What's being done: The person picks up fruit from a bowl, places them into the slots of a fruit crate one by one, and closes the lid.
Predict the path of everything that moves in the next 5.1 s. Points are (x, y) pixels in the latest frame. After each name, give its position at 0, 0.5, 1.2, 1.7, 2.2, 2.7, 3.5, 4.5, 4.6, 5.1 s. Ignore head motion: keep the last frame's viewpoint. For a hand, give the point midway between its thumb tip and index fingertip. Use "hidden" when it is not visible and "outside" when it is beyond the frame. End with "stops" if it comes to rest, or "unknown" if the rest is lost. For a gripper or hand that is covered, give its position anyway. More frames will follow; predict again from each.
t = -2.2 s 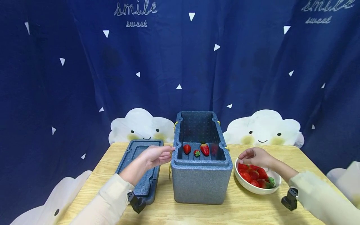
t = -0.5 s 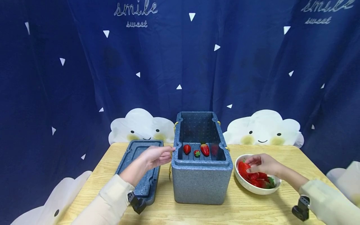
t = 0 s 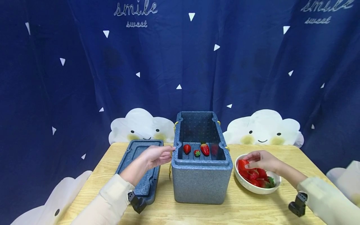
red strawberry: (244, 164) (243, 159) (241, 150) (241, 145) (238, 138) (230, 131) (219, 122) (203, 112) (201, 112) (196, 109)
right hand: (246, 164) (246, 159) (244, 150) (243, 144) (240, 137) (233, 130) (222, 121) (205, 110) (204, 110) (198, 108)

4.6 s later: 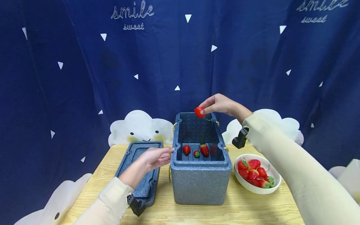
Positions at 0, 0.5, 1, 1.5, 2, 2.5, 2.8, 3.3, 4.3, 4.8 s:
red strawberry: (199, 112) (194, 110) (190, 113) (191, 118) (194, 144) stops
right hand: (202, 110) (196, 109) (193, 112) (194, 117) (196, 112) (213, 116) (224, 127) (235, 144) (244, 164) (245, 169)

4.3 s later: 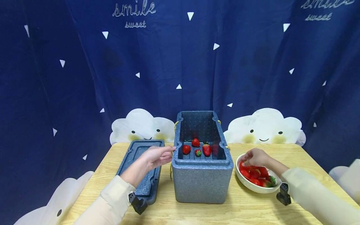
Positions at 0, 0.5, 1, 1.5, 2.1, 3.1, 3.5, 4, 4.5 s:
red strawberry with thin stem: (243, 166) (244, 167) (245, 167) (244, 165) (245, 161) (242, 155) (240, 151) (238, 147) (239, 143)
right hand: (245, 163) (246, 168) (247, 169) (247, 165) (247, 160) (244, 153) (243, 149) (241, 145) (242, 142)

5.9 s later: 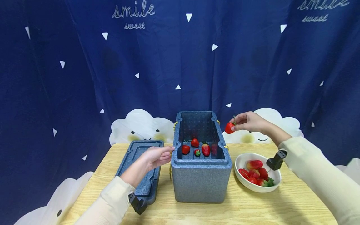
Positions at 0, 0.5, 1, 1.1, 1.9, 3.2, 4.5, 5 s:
red strawberry with thin stem: (229, 128) (225, 124) (221, 121) (220, 120) (208, 119) (188, 109) (183, 113) (187, 118)
right hand: (232, 127) (228, 122) (225, 119) (223, 119) (211, 117) (192, 108) (187, 112) (189, 116)

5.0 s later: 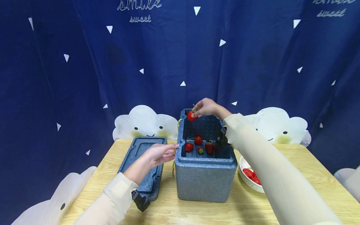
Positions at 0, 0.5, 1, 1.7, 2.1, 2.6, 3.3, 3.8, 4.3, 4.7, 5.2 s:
red strawberry with thin stem: (192, 116) (196, 122) (199, 146) stops
right hand: (194, 114) (198, 120) (197, 114) (218, 116) (232, 130) (244, 147) (255, 163) (259, 169) (260, 170) (257, 169) (257, 165)

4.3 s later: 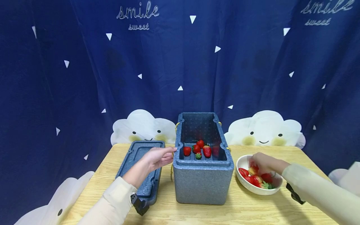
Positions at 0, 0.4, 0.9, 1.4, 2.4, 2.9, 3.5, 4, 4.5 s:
red and yellow strawberry: (254, 169) (253, 166) (252, 165) (252, 164) (246, 155) (242, 148) (241, 140) (238, 133) (233, 128)
right hand: (256, 172) (254, 170) (253, 166) (253, 165) (248, 156) (244, 149) (243, 140) (240, 134) (235, 128)

